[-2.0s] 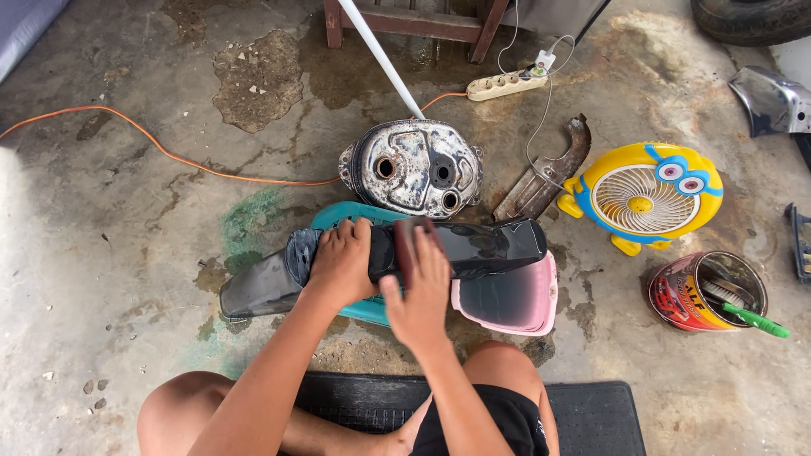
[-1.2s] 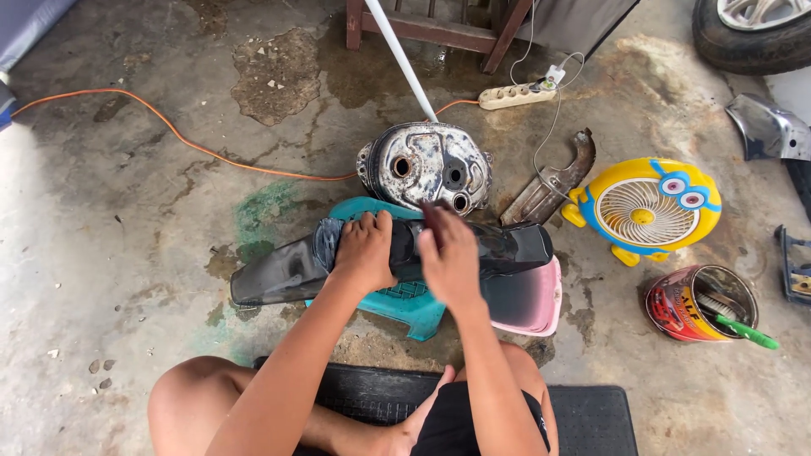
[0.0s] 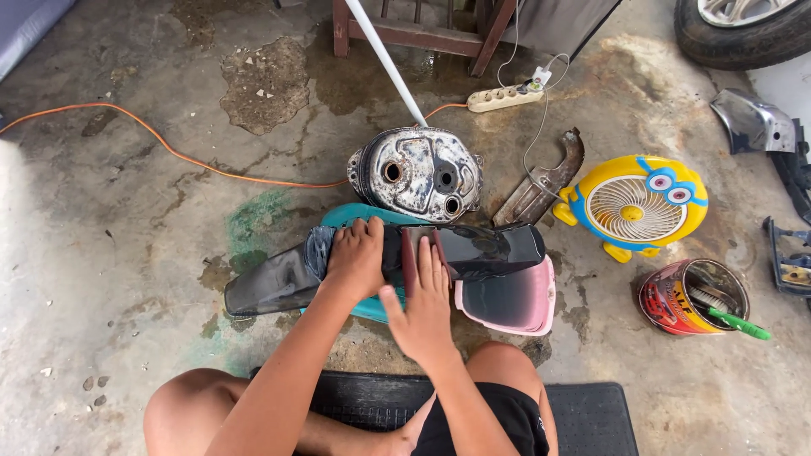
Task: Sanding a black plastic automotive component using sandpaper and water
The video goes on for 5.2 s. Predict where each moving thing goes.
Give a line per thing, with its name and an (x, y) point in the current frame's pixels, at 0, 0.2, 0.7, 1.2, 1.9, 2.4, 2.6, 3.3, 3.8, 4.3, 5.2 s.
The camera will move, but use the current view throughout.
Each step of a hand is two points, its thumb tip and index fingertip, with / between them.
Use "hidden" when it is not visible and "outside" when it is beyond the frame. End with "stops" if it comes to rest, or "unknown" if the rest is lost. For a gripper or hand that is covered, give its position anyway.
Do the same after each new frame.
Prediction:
folded maroon sandpaper: (421, 252) (438, 247) (426, 262) (436, 242) (427, 250) (427, 248) (411, 221) (426, 273) (420, 220) (425, 217) (431, 247)
right hand: (381, 290)/(406, 249) (403, 271)/(431, 236) (383, 295)/(413, 252) (395, 269)/(424, 230) (387, 281)/(410, 243) (387, 276)/(411, 239) (378, 230)/(393, 217) (378, 313)/(412, 267) (384, 240)/(406, 208) (402, 227)/(413, 209) (397, 292)/(427, 239)

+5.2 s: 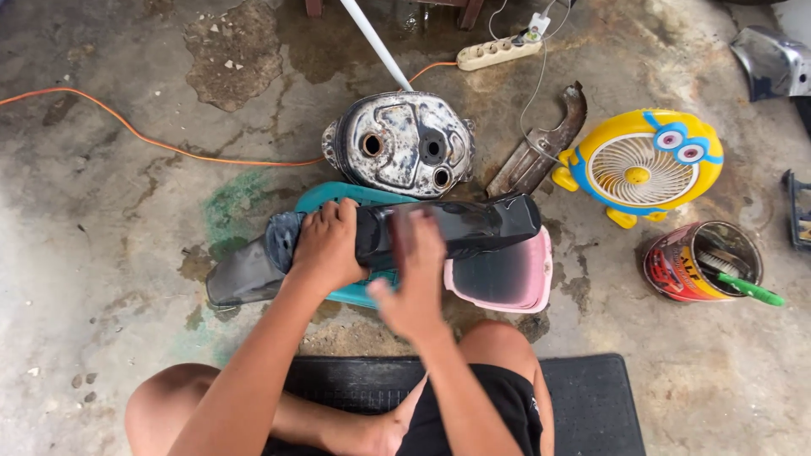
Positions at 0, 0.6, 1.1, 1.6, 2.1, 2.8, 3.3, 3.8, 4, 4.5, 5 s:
folded maroon sandpaper: (407, 232) (423, 230) (418, 230) (431, 232) (432, 232) (494, 223) (471, 223) (475, 223) (482, 227) (490, 217) (488, 217)
right hand: (371, 283)/(403, 222) (403, 266)/(425, 217) (389, 262)/(414, 214) (425, 263)/(434, 217) (412, 258)/(435, 213) (482, 228)/(496, 216) (458, 236)/(475, 210) (462, 232)/(474, 209) (460, 231)/(482, 214) (485, 227)/(492, 214) (486, 231)/(493, 213)

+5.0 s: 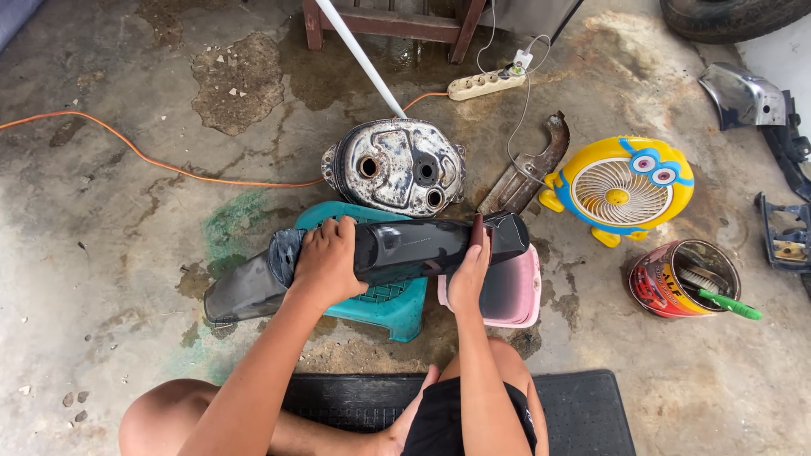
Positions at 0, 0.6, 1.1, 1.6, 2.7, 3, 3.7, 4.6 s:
folded maroon sandpaper: (479, 233) (482, 235) (468, 230) (437, 231) (397, 237) (465, 225) (389, 235) (404, 244)
right hand: (477, 247)/(484, 230) (481, 237)/(483, 225) (468, 241)/(466, 223) (433, 241)/(432, 216) (380, 264)/(391, 224) (451, 234)/(457, 217) (356, 275)/(375, 225) (394, 279)/(390, 234)

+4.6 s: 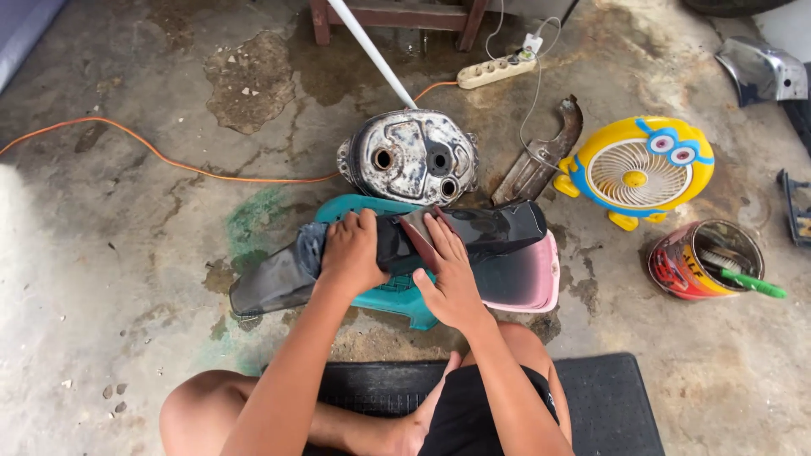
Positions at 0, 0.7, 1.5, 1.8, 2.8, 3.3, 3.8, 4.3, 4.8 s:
folded maroon sandpaper: (423, 233) (400, 213) (415, 266) (394, 216) (429, 227) (499, 224) (443, 234) (433, 237) (403, 243)
left hand: (381, 272)/(370, 218) (384, 275)/(371, 221) (383, 271)/(371, 220) (387, 249)/(372, 220) (380, 272)/(369, 220) stops
right hand: (414, 267)/(409, 224) (382, 240)/(388, 206) (370, 304)/(400, 254) (366, 242)/(378, 203) (408, 261)/(424, 215) (498, 222)/(497, 208) (427, 262)/(445, 221) (403, 268)/(435, 217) (373, 295)/(403, 230)

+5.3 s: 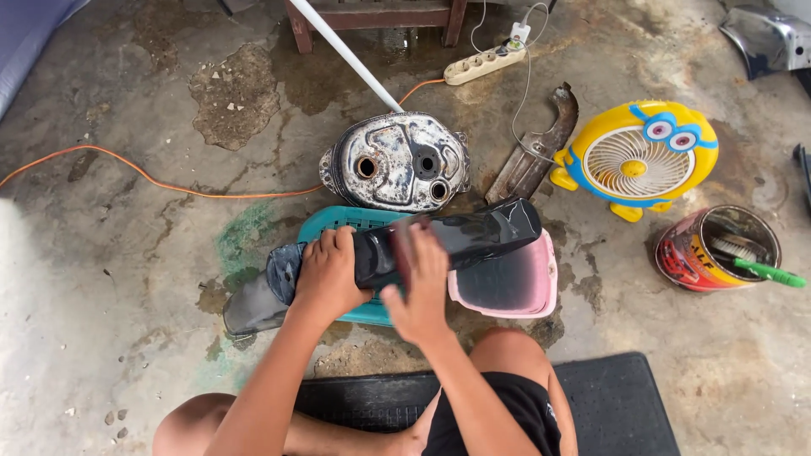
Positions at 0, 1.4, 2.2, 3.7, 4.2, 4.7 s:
long black plastic fender: (378, 257) (368, 254) (335, 260) (324, 261) stops
folded maroon sandpaper: (408, 242) (398, 236) (367, 243) (404, 233) (372, 247) (442, 223)
left hand: (363, 288)/(350, 233) (385, 289)/(357, 238) (300, 268)/(286, 257) (310, 274)/(293, 272) stops
right hand: (380, 287)/(406, 231) (378, 275)/(394, 228) (348, 287)/(373, 230) (387, 245)/(388, 219) (350, 290)/(379, 230) (434, 230)/(440, 205)

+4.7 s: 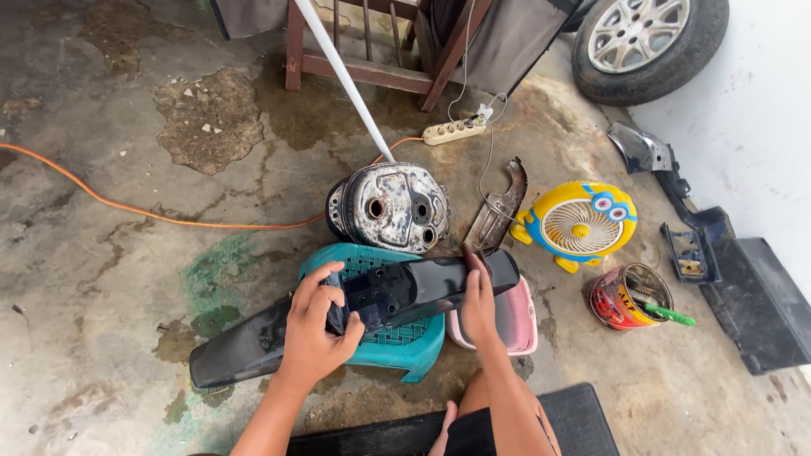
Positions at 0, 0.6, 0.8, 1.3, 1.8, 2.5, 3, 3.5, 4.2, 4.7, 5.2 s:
folded maroon sandpaper: (475, 265) (450, 284) (471, 262) (427, 282) (451, 262) (436, 259) (431, 259) (428, 266) (442, 266) (425, 267) (419, 261)
right hand: (474, 270)/(468, 248) (445, 318)/(451, 269) (471, 274)/(470, 251) (421, 324)/(424, 267) (447, 276)/(452, 250) (425, 271)/(424, 243) (415, 272)/(428, 245) (389, 308)/(422, 251) (408, 305)/(424, 247) (391, 318)/(406, 257) (405, 299)/(400, 251)

